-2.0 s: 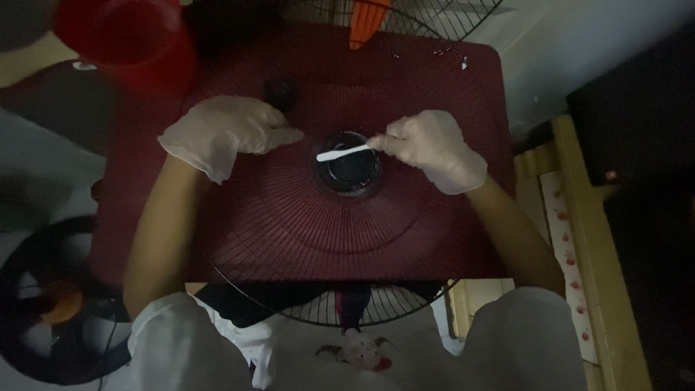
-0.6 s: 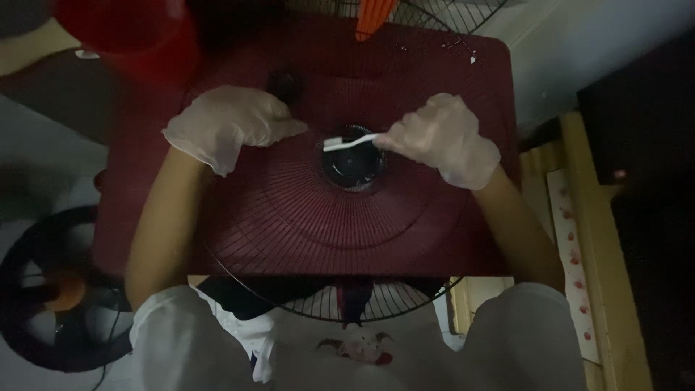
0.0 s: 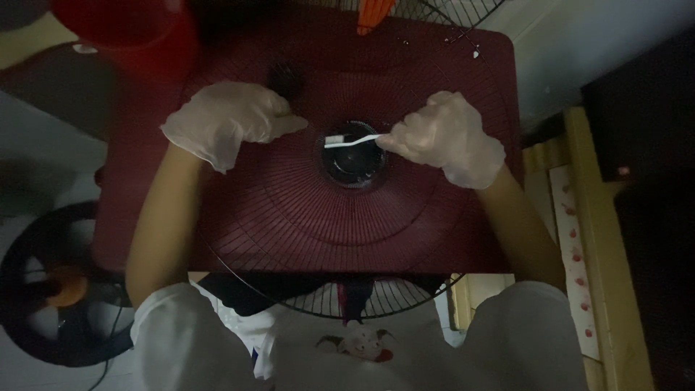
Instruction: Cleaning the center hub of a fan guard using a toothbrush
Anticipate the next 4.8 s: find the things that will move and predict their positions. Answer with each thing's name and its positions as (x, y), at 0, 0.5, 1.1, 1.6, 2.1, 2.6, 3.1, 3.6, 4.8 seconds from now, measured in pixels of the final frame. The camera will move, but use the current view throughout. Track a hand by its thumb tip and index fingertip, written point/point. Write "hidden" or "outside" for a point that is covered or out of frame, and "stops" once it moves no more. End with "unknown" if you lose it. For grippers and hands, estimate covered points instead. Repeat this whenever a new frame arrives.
white toothbrush: (362, 140) (363, 151) (377, 165) (384, 164) (386, 160) (385, 138) (382, 151) (384, 153) (382, 140)
left hand: (291, 129)/(285, 139) (298, 127)/(285, 138) (289, 126)/(282, 130) (290, 131)/(282, 129) (294, 133)/(280, 125) (301, 123)/(281, 138) (299, 125)/(288, 125) stops
right hand: (384, 133)/(414, 136) (380, 144)/(417, 145) (391, 147)/(429, 153) (406, 148)/(444, 151) (403, 141)/(425, 157) (406, 128)/(428, 145) (402, 136)/(429, 154) (402, 140)/(421, 153) (405, 136)/(416, 149)

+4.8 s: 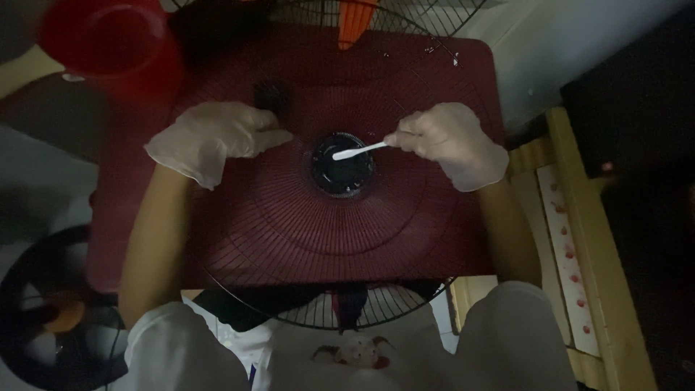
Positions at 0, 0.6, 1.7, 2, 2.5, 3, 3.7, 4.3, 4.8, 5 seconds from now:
white toothbrush: (370, 147) (373, 154) (372, 149) (373, 157) (383, 138) (378, 147) (385, 158) (384, 163) (382, 161) (381, 145)
left hand: (283, 141)/(279, 135) (278, 144)/(277, 106) (271, 112)/(275, 94) (281, 105)/(278, 90) (286, 92)/(259, 75) (275, 112)/(270, 72) (282, 90)/(257, 82) (281, 102)/(262, 75) (269, 111)/(261, 70) (275, 105)/(261, 69)
right hand: (392, 142)/(404, 153) (392, 154)/(393, 152) (399, 149)/(398, 158) (394, 145)/(401, 150) (404, 138)/(400, 129) (412, 138)/(401, 146) (410, 144)/(408, 149) (401, 145)/(399, 148) (403, 144)/(398, 145) (409, 140)/(403, 141)

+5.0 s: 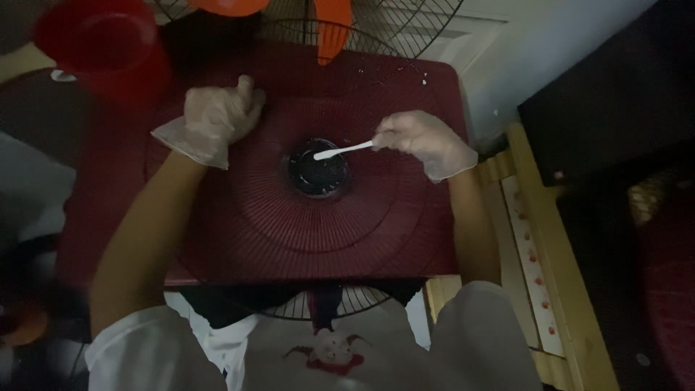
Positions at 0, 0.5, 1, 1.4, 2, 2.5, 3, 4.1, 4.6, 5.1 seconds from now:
white toothbrush: (354, 148) (352, 164) (350, 153) (349, 163) (349, 160) (351, 148) (348, 164) (350, 167) (352, 149) (352, 159)
left hand: (256, 109)/(243, 76) (261, 96)/(242, 82) (256, 100)/(237, 76) (258, 107)/(242, 85) (253, 115)/(246, 82) (251, 109)/(246, 79) (252, 109)/(244, 78) (251, 113)/(243, 77) (256, 107)/(242, 82) (252, 109)/(245, 93)
right hand: (379, 143)/(374, 145) (372, 154)/(376, 165) (370, 144)/(376, 154) (371, 149)/(379, 158) (367, 146)/(386, 157) (372, 143)/(387, 156) (370, 153)/(385, 166) (368, 149)/(377, 159) stops

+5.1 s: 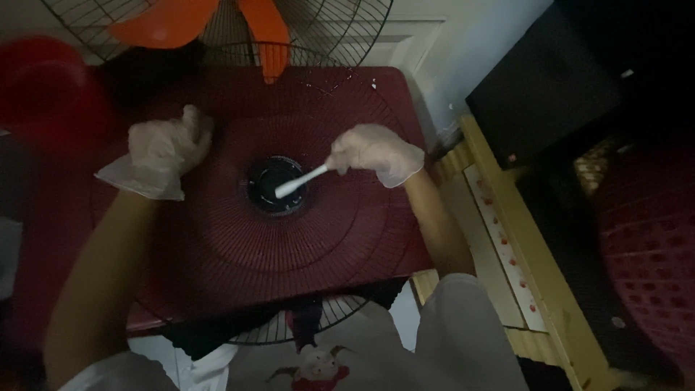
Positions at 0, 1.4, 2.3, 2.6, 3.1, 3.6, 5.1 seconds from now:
left hand: (201, 140)/(193, 125) (207, 145)/(191, 113) (209, 136)/(195, 115) (212, 132)/(189, 114) (212, 129)/(189, 116) (205, 133)/(188, 104) (204, 146)/(187, 107)
right hand: (326, 160)/(337, 168) (331, 163)/(335, 171) (326, 165)/(341, 177) (326, 162)/(340, 174) (327, 163)/(340, 172) (329, 168)/(337, 174) (340, 171)/(344, 183)

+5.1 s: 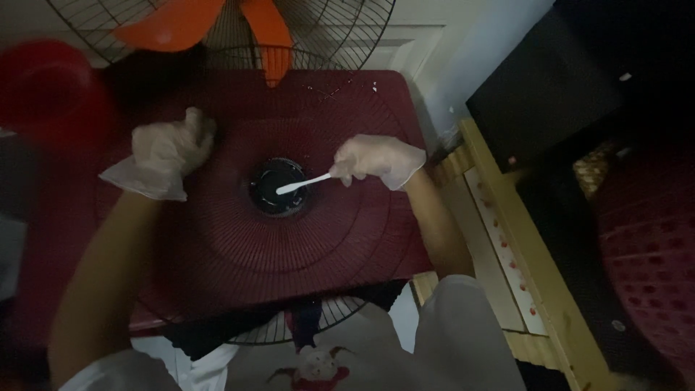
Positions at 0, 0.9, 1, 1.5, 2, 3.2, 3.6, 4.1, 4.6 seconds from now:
white toothbrush: (314, 180) (311, 169) (312, 185) (310, 167) (311, 180) (304, 171) (305, 177) (305, 169) (305, 178)
left hand: (207, 147)/(191, 108) (210, 146)/(191, 112) (208, 145)/(190, 111) (208, 141)/(199, 130) (214, 133)/(189, 121) (214, 137)/(191, 114) (210, 138)/(200, 118) (208, 137)/(194, 116) (210, 151)/(199, 116)
right hand: (342, 173)/(346, 184) (329, 162)/(340, 171) (333, 173)/(341, 181) (329, 160)/(340, 169) (329, 168)/(343, 179) (325, 166)/(342, 175) (327, 174)/(341, 182) (324, 165)/(343, 176) (322, 171)/(333, 181)

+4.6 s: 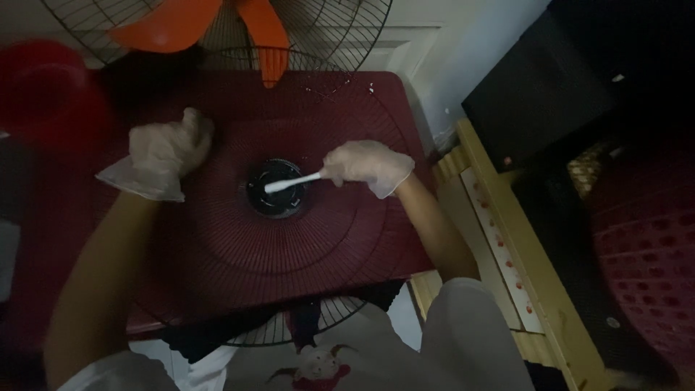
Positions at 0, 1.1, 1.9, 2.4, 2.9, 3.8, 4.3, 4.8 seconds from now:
left hand: (206, 152)/(196, 117) (206, 155)/(193, 118) (210, 142)/(188, 114) (211, 143)/(191, 113) (209, 141)/(191, 111) (211, 129)/(190, 117) (209, 129)/(191, 114) (209, 138)/(191, 112)
right hand: (320, 172)/(331, 182) (324, 166)/(336, 178) (325, 166)/(331, 174) (327, 174)/(332, 182) (326, 176)/(327, 183) (324, 159)/(337, 169) (326, 172)/(337, 183) (326, 165)/(330, 174)

